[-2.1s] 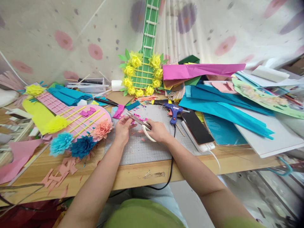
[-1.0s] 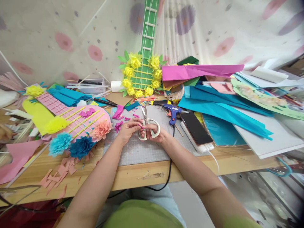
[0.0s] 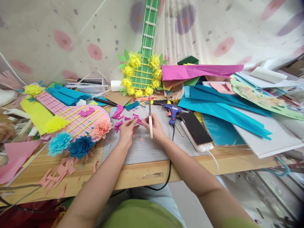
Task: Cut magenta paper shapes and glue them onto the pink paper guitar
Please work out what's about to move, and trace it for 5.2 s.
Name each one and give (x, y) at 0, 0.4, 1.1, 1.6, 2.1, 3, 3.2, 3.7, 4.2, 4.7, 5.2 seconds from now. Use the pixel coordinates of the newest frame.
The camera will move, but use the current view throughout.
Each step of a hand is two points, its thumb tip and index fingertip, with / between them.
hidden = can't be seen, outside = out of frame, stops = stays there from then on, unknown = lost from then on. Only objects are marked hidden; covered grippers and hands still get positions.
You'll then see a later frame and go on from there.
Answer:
white-handled scissors: (150, 116) (142, 123) (142, 123) (142, 123) (143, 123) (145, 123) (143, 125) (143, 125) (145, 123) (147, 117) (149, 115)
small magenta paper cutout: (140, 122) (131, 120) (131, 121) (131, 121) (132, 121) (132, 121) (132, 122) (132, 122) (134, 122) (139, 124) (142, 124)
left hand: (138, 120)/(137, 120) (133, 118)/(131, 118) (133, 118)/(131, 118) (133, 118)/(131, 118) (132, 119)/(131, 117) (131, 121)/(129, 120) (133, 122)/(132, 121) (133, 122)/(132, 122) (134, 123)/(133, 123) (140, 125)/(138, 126) (142, 125)/(141, 124)
right hand: (143, 122)/(148, 121) (139, 132)/(145, 127) (138, 132)/(145, 127) (139, 131)/(144, 127) (139, 130)/(146, 127) (142, 131)/(147, 127) (140, 134)/(145, 128) (140, 133)/(146, 130) (144, 129)/(148, 127) (142, 126)/(147, 123) (141, 125)/(146, 120)

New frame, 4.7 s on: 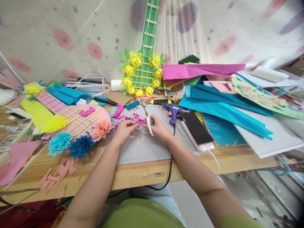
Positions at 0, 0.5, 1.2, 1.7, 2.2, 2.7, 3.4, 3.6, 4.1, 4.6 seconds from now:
white-handled scissors: (148, 117) (150, 114) (151, 112) (147, 124) (146, 124) (147, 124) (145, 124) (145, 124) (147, 125) (148, 125)
small magenta paper cutout: (139, 124) (142, 124) (141, 121) (136, 124) (135, 122) stops
left hand: (141, 125)/(138, 125) (143, 124)/(141, 124) (142, 119)/(140, 119) (137, 124)/(136, 123) stops
right hand: (143, 125)/(148, 122) (141, 125)/(146, 120) (141, 120)/(147, 119) (147, 135)/(150, 128) (146, 135)/(150, 129) (147, 134)/(150, 128) (145, 133)/(149, 128) (145, 133)/(149, 128) (148, 135)/(152, 129) (148, 132)/(154, 129)

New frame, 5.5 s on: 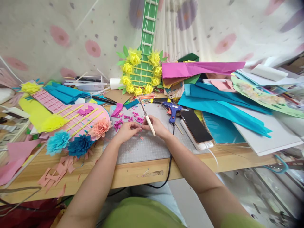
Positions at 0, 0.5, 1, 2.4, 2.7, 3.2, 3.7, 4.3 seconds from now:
white-handled scissors: (146, 117) (153, 112) (152, 112) (146, 123) (148, 116) (152, 112) (150, 113) (149, 113)
small magenta paper cutout: (140, 127) (141, 121) (140, 119) (132, 119) (134, 119) (140, 121) (139, 120) (140, 123)
left hand: (143, 129)/(141, 129) (143, 121)/(141, 122) (140, 120)/(139, 120) (134, 121)/(132, 120) (135, 120)/(134, 120) (140, 123)/(139, 123) stops
right hand: (141, 128)/(145, 123) (142, 119)/(148, 118) (142, 119)/(147, 119) (146, 130)/(152, 127) (145, 123)/(151, 123) (142, 120)/(147, 119) (140, 122)/(145, 119) (140, 123)/(145, 120)

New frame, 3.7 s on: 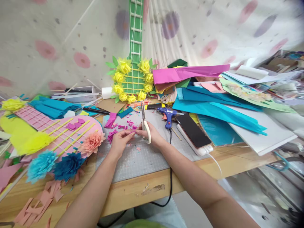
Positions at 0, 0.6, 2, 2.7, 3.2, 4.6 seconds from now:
pink paper guitar with flowers: (62, 135) (62, 135) (62, 135) (62, 135) (62, 135) (100, 144)
small magenta paper cutout: (134, 130) (135, 132) (117, 128) (48, 118) (49, 125) hidden
left hand: (136, 133)/(134, 133) (137, 134)/(136, 133) (121, 128)/(118, 128) (55, 117)/(47, 119) (54, 126)/(49, 124) (94, 131)/(94, 129)
right hand: (135, 132)/(141, 128) (135, 133)/(140, 129) (146, 127)/(149, 123) (130, 138)/(129, 135) (119, 124)/(120, 122) (130, 131)/(128, 126)

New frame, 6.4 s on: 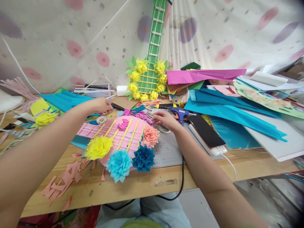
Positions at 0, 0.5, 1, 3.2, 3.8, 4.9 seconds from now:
left hand: (114, 111)/(112, 112) (125, 115)/(122, 113) (123, 110)/(120, 108) unknown
right hand: (152, 116)/(153, 117) (161, 110)/(161, 113) (160, 111)/(159, 114) (153, 120)/(151, 117) (153, 116)/(153, 113) (152, 116)/(154, 111)

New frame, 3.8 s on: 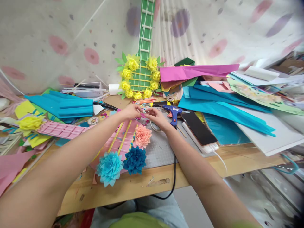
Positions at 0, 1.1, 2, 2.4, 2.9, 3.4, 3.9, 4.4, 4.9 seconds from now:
white-handled scissors: (152, 123) hidden (151, 120) (151, 119) (157, 109) (149, 118) (148, 120) (147, 119) (159, 112)
small magenta paper piece: (142, 111) (144, 113) (133, 112) (118, 107) (130, 104) (137, 112) (137, 110) (136, 110) (142, 116)
left hand: (143, 118)/(143, 114) (144, 114)/(142, 115) (136, 113)/(133, 113) (120, 108)/(118, 108) (130, 105)/(129, 106) (135, 110)/(134, 110) (137, 112)/(137, 111) (137, 111)/(136, 111) (143, 113)/(141, 115)
right hand: (145, 116)/(145, 112) (144, 116)/(146, 110) (156, 121)/(156, 118) (156, 125)/(159, 121) (151, 118)/(152, 116) (148, 128)/(149, 128) (147, 130)/(149, 130) (147, 129)/(152, 130) (156, 118)/(158, 122)

